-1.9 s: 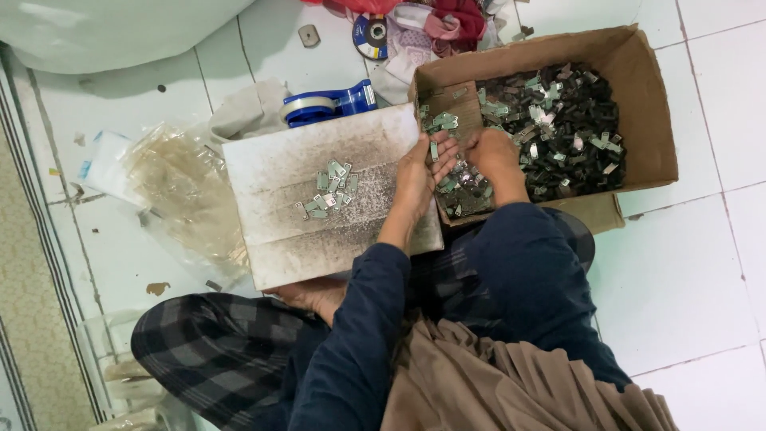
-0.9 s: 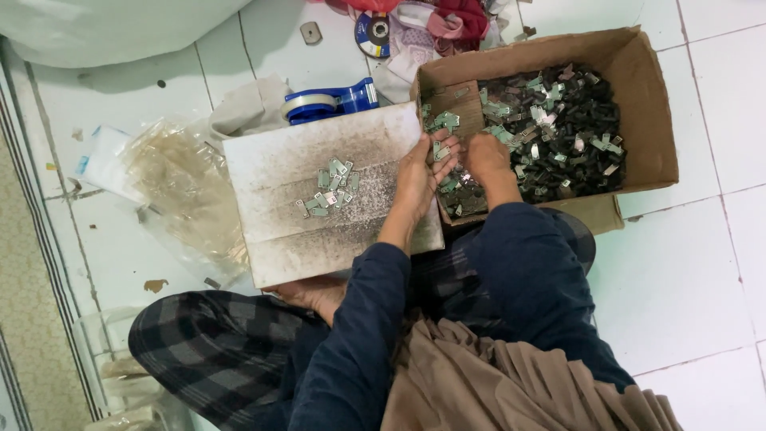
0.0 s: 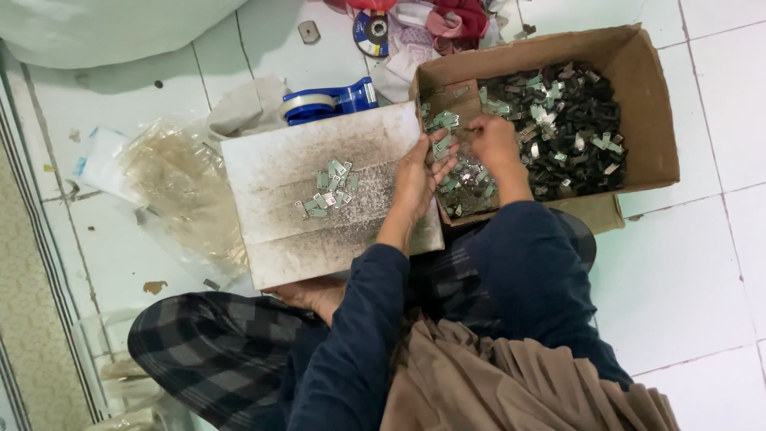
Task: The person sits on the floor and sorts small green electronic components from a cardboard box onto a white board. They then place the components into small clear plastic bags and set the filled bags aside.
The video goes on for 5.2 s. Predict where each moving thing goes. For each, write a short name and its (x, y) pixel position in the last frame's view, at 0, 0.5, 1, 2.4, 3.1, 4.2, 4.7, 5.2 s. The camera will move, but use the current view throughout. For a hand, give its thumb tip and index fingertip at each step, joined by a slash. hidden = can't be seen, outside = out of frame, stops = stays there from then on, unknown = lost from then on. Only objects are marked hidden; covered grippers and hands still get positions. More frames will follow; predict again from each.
small clear plastic bag: hidden hidden hidden hidden hidden (150, 278) (157, 283) (76, 335)
handful of small green components: (440, 147) (440, 147) (444, 148) (354, 189) hidden hidden hidden hidden
left hand: (423, 134)/(444, 128) (424, 134)/(443, 128) (422, 139)/(442, 134) (332, 177)/(352, 162) (166, 237)/(165, 224) (126, 271)/(109, 259) (58, 325)/(43, 308) outside
right hand: (475, 139)/(466, 129) (473, 143)/(471, 142) (468, 128)/(470, 122) (385, 171)/(382, 161) (217, 235)/(202, 231) (149, 278)/(135, 242) (188, 227)/(169, 199) (159, 323)/(136, 276)

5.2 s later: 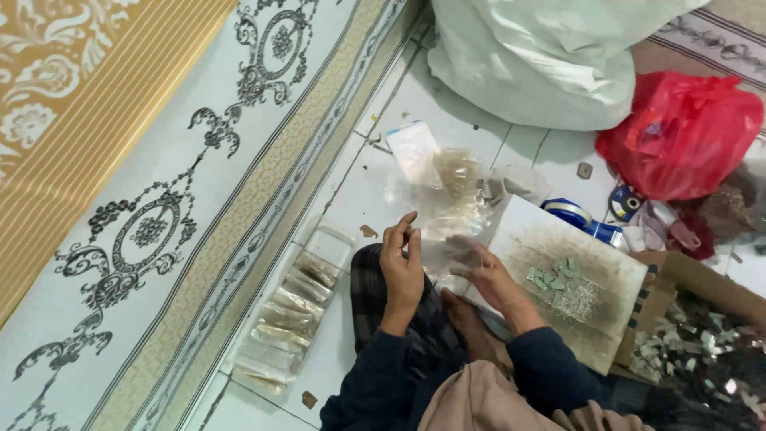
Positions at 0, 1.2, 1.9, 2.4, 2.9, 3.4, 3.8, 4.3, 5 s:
small clear plastic bag: (440, 245) (524, 298) (531, 290) (539, 275) (565, 267) (574, 272) (555, 279) (566, 273) (546, 270)
left hand: (413, 232)/(411, 213) (540, 317)/(540, 280) (519, 284)/(539, 274) (538, 287)/(550, 264) (565, 287)/(575, 261) (570, 277)/(584, 258) (551, 289)/(560, 269) (561, 282)/(570, 258) (543, 282)/(553, 262)
right hand: (463, 272)/(457, 234) (531, 297)/(536, 312) (532, 279)/(538, 267) (562, 276)/(566, 269) (584, 287)/(591, 268) (550, 283)/(554, 272) (589, 284)/(596, 280) (553, 275)/(555, 272) (580, 273)/(586, 264)

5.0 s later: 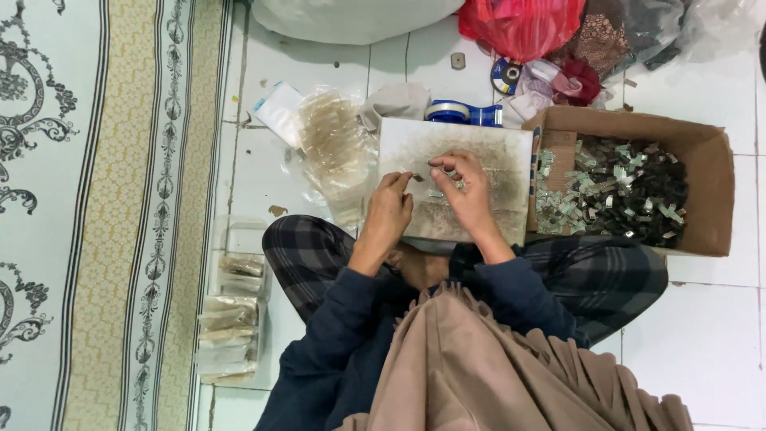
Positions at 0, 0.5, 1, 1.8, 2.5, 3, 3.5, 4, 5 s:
small clear plastic bag: (407, 182) (406, 174) (403, 181) (424, 177) (426, 179) (413, 178) (420, 183) (434, 180) (441, 181)
left hand: (409, 195)/(411, 171) (406, 190)/(408, 161) (407, 191)/(409, 168) (428, 191)/(430, 168) (435, 196)/(436, 174) (411, 186)/(410, 163) (417, 196)/(418, 169) (432, 195)/(435, 173) (442, 197)/(446, 173)
right hand: (431, 172)/(433, 161) (435, 196)/(437, 187) (426, 168)/(430, 157) (472, 181)/(476, 175) (455, 180)/(445, 170) (483, 155)/(470, 143) (457, 180)/(460, 172) (448, 180)/(445, 175) (482, 166)/(485, 161)

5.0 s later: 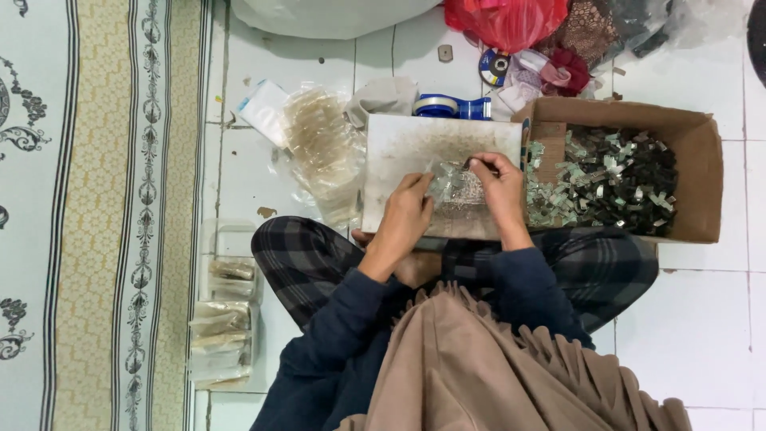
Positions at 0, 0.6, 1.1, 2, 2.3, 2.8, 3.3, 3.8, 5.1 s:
small clear plastic bag: (429, 180) (415, 181) (430, 180) (416, 182) (425, 183) (415, 183) (414, 183) (420, 182) (403, 176)
left hand: (430, 196)/(433, 171) (413, 195)/(412, 167) (429, 195)/(430, 171) (417, 195)/(417, 168) (430, 202)/(431, 177) (414, 199)/(412, 174) (418, 203)/(417, 174) (422, 200)/(418, 174) (415, 194)/(411, 161)
right hand: (470, 162)/(473, 157) (446, 172)/(448, 164) (473, 171)/(474, 162) (449, 182)/(455, 177) (464, 175)/(465, 166) (459, 170)/(458, 160) (469, 178)/(474, 171) (445, 177)/(440, 166) (466, 159)/(465, 147)

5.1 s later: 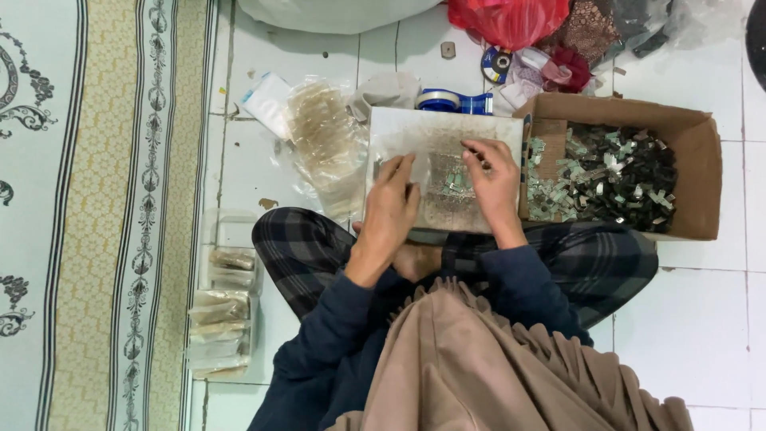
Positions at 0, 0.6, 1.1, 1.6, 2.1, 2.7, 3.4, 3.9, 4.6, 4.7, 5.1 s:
small clear plastic bag: (405, 165) (423, 174) (423, 178) (422, 175) (411, 175) (415, 168) (414, 167) (441, 166) (432, 162) (429, 157) (430, 166)
left hand: (416, 183)/(412, 150) (428, 196)/(430, 171) (420, 193)/(419, 168) (429, 194)/(430, 169) (410, 190)/(409, 163) (429, 187)/(430, 158) (418, 181)/(414, 151) (445, 195)/(446, 164) (437, 183)/(436, 151) (430, 180)/(428, 147) (428, 180)/(428, 149)
right hand: (467, 151)/(466, 139) (467, 177)/(468, 176) (451, 165)/(452, 157) (456, 172)/(460, 169) (446, 165)/(445, 157) (465, 175)/(472, 170) (468, 178)/(470, 164) (461, 189)/(467, 182) (481, 151)/(482, 140) (473, 162)/(473, 152) (462, 187)/(467, 182)

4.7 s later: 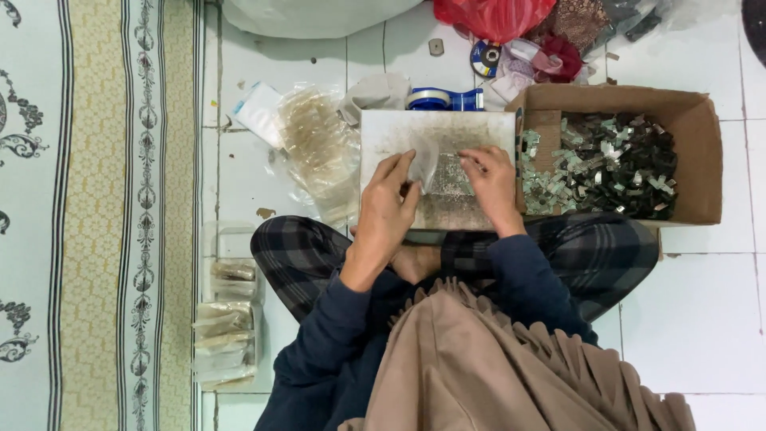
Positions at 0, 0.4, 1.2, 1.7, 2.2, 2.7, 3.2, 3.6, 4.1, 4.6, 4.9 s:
small clear plastic bag: (413, 160) (415, 168) (399, 153) (417, 172) (419, 170) (416, 177) (409, 185) (395, 173) (422, 168) (409, 138) (412, 125)
left hand: (415, 183)/(411, 150) (415, 183)/(413, 151) (399, 176)/(393, 143) (416, 191)/(412, 162) (426, 192)/(424, 162) (416, 197)/(412, 165) (405, 190)/(399, 159) (390, 176)/(373, 142) (308, 199)/(302, 173) (321, 211)/(319, 187) (333, 208)/(332, 188)
right hand: (462, 161)/(462, 150) (456, 186)/(460, 180) (468, 187)/(478, 172) (475, 177)/(479, 172) (474, 157)/(473, 148) (469, 189)/(473, 186) (422, 164)/(415, 156) (390, 192)/(388, 158) (426, 143)/(423, 141) (424, 129)/(418, 122) (430, 96)/(418, 92)

